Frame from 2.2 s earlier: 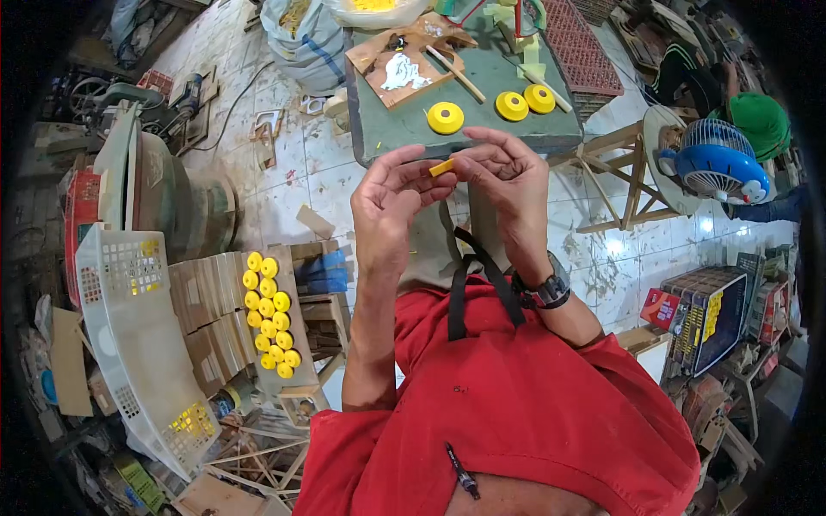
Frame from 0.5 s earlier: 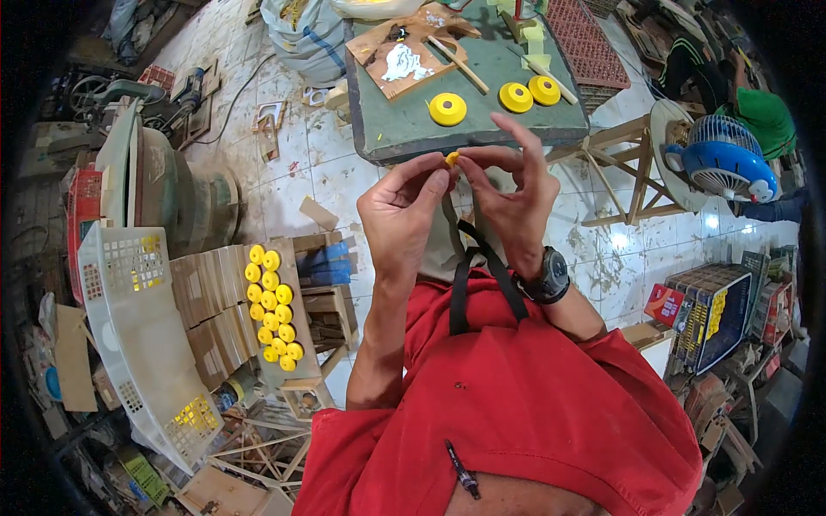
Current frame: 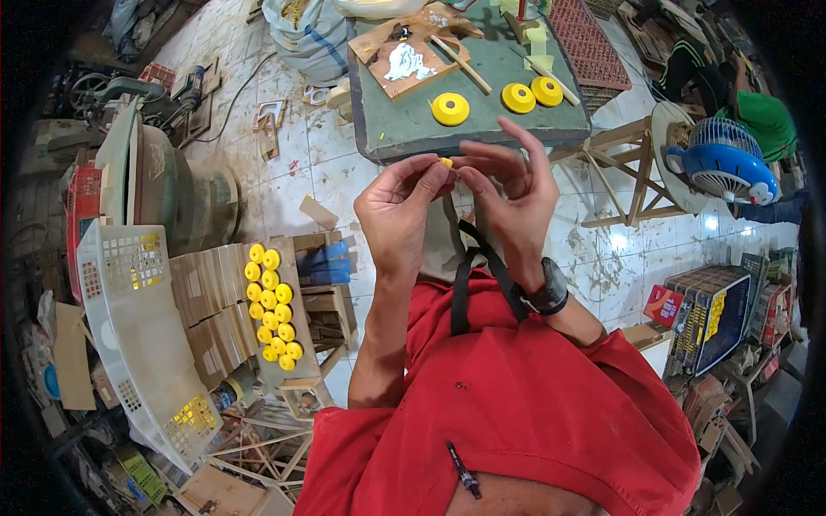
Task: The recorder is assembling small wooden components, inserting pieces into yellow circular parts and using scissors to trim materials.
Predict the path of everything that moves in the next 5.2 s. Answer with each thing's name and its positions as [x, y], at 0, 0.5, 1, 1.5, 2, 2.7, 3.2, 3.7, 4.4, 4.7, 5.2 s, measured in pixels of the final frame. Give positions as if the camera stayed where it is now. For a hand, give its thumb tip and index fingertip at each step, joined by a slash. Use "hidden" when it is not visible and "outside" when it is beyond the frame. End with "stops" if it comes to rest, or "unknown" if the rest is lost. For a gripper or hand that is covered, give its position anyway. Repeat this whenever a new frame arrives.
yellow round wooden part: [449, 108] [449, 108] [449, 108] [454, 112] [452, 121] [454, 127] [446, 138] [436, 146] [428, 164] [426, 166] [439, 169]
wooden-handled awl: [551, 79] [551, 79] [551, 79] [551, 79] [551, 79] [551, 79] [551, 79] [551, 79] [542, 72] [581, 75] [616, 130]
small yellow strip: [447, 163] [471, 166] [503, 145] [479, 114] [460, 120] hidden hidden hidden hidden hidden hidden
left hand: [439, 170]/[433, 157] [462, 171]/[441, 155] [469, 144]/[435, 108] [474, 130]/[444, 97] [476, 140]/[445, 97] [477, 149]/[448, 103] [448, 135]/[437, 115] [438, 140]/[428, 124] [399, 159]/[417, 143] [429, 168]/[416, 143] [445, 179]/[430, 146]
right hand: [461, 172]/[487, 125] [481, 174]/[490, 149] [511, 147]/[546, 125] [490, 118]/[524, 74] [477, 123]/[489, 67] [481, 134]/[482, 69] [532, 116]/[544, 77] [579, 34]/[582, 20] [572, 103]/[561, 80] [602, 95]/[606, 79] [652, 135]/[652, 111]

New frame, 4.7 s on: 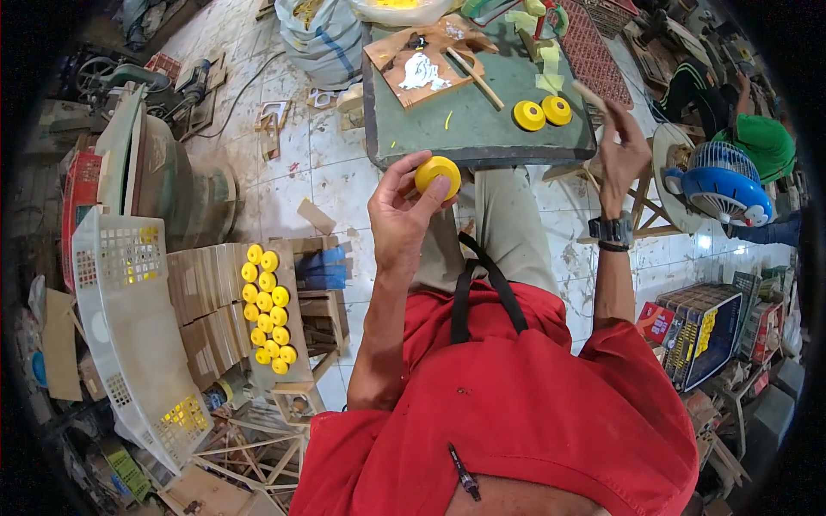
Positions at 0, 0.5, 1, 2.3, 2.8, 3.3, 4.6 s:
yellow round wooden part: [438, 178] [450, 182] [450, 172] [451, 177] [454, 177] [453, 179] [451, 183]
wooden-handled awl: [590, 97] [624, 154] [546, 221] [513, 213] [518, 203] [510, 205] [520, 194]
left hand: [441, 180]/[429, 154] [456, 192]/[442, 159] [469, 196]/[435, 149] [471, 200]/[438, 153] stops
right hand: [609, 117]/[613, 102] [657, 160]/[658, 137] [527, 232]/[579, 215] [494, 214]/[520, 194] [493, 206]/[523, 188] [484, 209]/[506, 187] [501, 200]/[522, 178]

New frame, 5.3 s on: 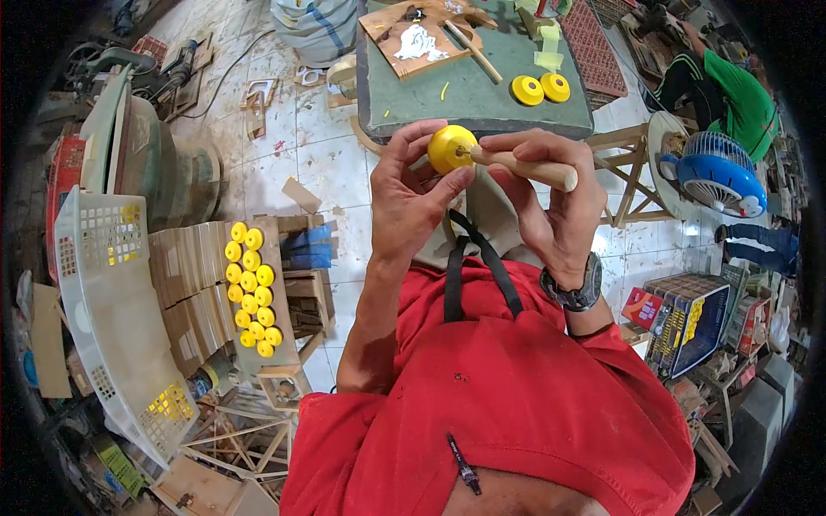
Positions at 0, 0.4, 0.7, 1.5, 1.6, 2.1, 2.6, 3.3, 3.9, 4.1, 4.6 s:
yellow round wooden part: [452, 150] [449, 148] [446, 148] [444, 141] [438, 133] [468, 102] [430, 114] [444, 90] stops
wooden-handled awl: [519, 164] [513, 170] [515, 165] [576, 174] [623, 168] [613, 150] [623, 135] [542, 172] [524, 169] [505, 170] [604, 108]
left hand: [473, 173]/[444, 125] [468, 172]/[443, 121] [465, 171]/[440, 119] [451, 159]/[433, 117] [435, 142]/[424, 109] [467, 123]/[469, 94] [437, 129]/[426, 96] [425, 118]/[439, 114] [471, 135]/[466, 130] [449, 141]/[446, 136] [340, 137]/[346, 134]
right hand: [490, 171]/[518, 150] [482, 180]/[507, 156] [485, 173]/[510, 152] [537, 176]/[581, 162] [579, 169]/[627, 163] [612, 161]/[615, 151] [616, 150]/[619, 144] [551, 188]/[545, 177] [543, 170]/[511, 185] [525, 184]/[510, 179] [604, 128]/[600, 112]

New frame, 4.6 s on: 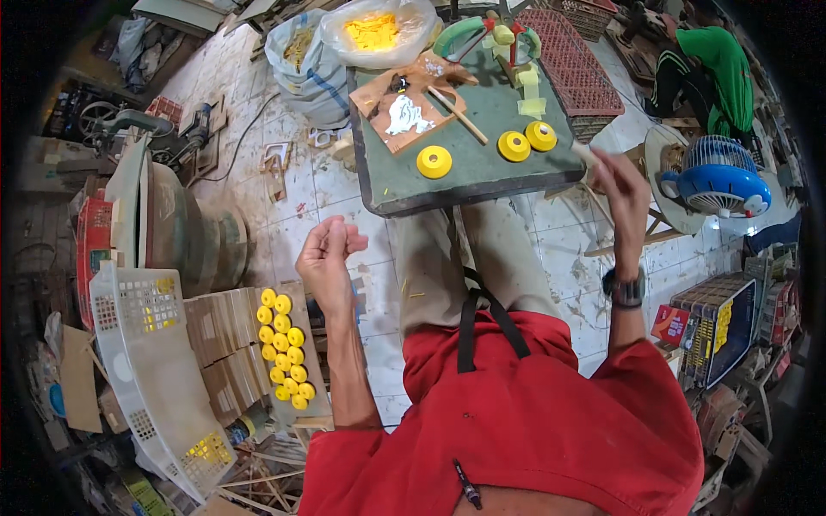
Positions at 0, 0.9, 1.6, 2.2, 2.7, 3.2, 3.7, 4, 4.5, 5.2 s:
wooden-handled awl: [585, 154] [523, 107] stops
green and red handled scissors: [492, 32] [492, 32] [492, 32] [492, 32] [492, 32] [492, 32] [488, 29] [493, 30] [493, 23] [541, 27]
small yellow strip: hidden hidden hidden hidden [352, 24] [391, 132] [371, 156] [364, 165] [361, 176] [367, 191]
left hand: [345, 219]/[350, 215] [376, 191]/[368, 186] [332, 61]/[328, 68] [365, 44]/[364, 43] [354, 18]/[348, 18] [365, 137]/[376, 119] [360, 170]/[359, 150] [365, 173]/[351, 159] [357, 185]/[345, 168] [356, 192]/[315, 187]
right hand: [593, 169]/[587, 153] [592, 138]/[597, 120] [495, 244]/[489, 221] [500, 237]/[497, 219] [500, 239]/[495, 220] [521, 97]/[550, 76] [466, 45]/[538, 22] [482, 42]/[532, 22] [488, 30]/[519, 10] [527, 15]/[558, 13]

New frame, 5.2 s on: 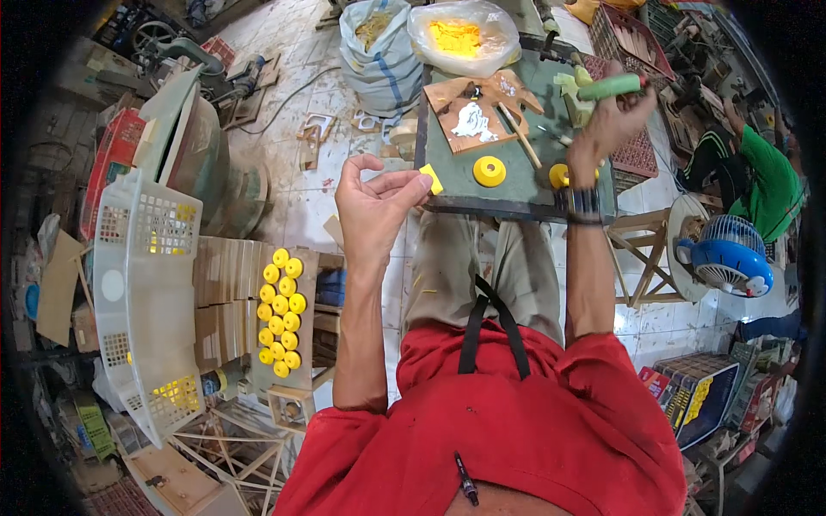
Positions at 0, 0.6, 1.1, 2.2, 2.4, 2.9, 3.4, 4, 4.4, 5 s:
green and red handled scissors: [617, 85] [487, 267] [484, 252] [486, 257] [495, 253] [481, 257] [484, 260] [619, 56] [576, 70] hidden
small yellow strip: [431, 179] [460, 203] [459, 203] [462, 205] [456, 200] [449, 198] [448, 198] [460, 218] [456, 210] [505, 228]
left hand: [422, 177]/[382, 161] [454, 201]/[410, 177] [453, 199]/[411, 177] [457, 202]/[414, 181] [452, 197]/[410, 180] [446, 195]/[401, 179] [441, 197]/[409, 176] [452, 213]/[452, 205] [446, 210]/[445, 198] [495, 233]/[497, 218]
right hand: [607, 70]/[631, 75] [468, 295]/[463, 245] [460, 279]/[461, 237] [461, 266]/[464, 245] [470, 266]/[471, 243] [457, 270]/[458, 250] [462, 282]/[463, 248] [588, 74]/[619, 60] [580, 86]/[593, 73] [513, 232]/[520, 210]

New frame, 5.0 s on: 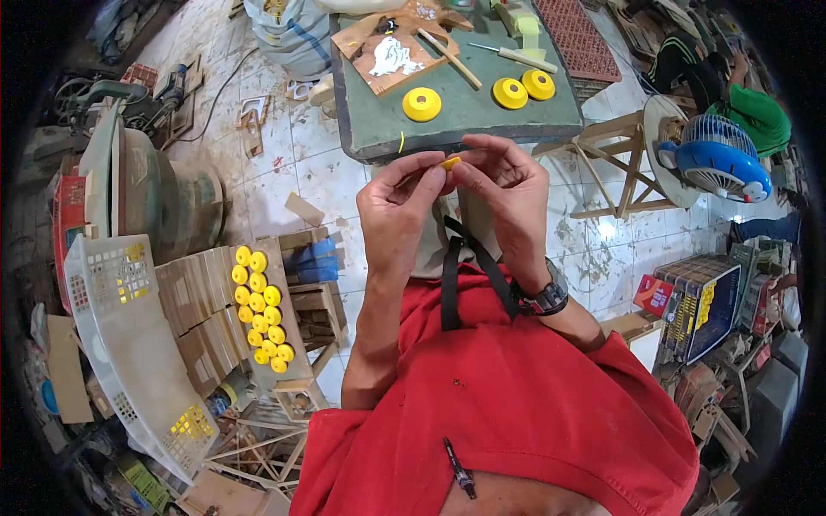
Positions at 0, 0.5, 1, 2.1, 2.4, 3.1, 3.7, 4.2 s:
yellow round wooden part: [421, 104] [421, 104] [421, 104] [421, 104] [421, 104] [421, 104] [421, 104] [446, 114]
small yellow strip: [450, 163] [453, 163] [452, 167] [453, 166] [452, 165] [478, 166] [492, 136] [457, 114]
left hand: [438, 172]/[438, 153] [448, 175]/[446, 162] [447, 175]/[445, 162] [447, 176]/[444, 158] [442, 175]/[435, 160] [469, 170]/[456, 153] [439, 123]/[402, 93] [468, 136]/[437, 94]
right hand: [460, 166]/[464, 138] [464, 168]/[478, 131] [464, 173]/[485, 123] [465, 178]/[508, 132] [463, 176]/[489, 132] [487, 169]/[477, 159] [500, 142]/[505, 133] [473, 121]/[475, 106]

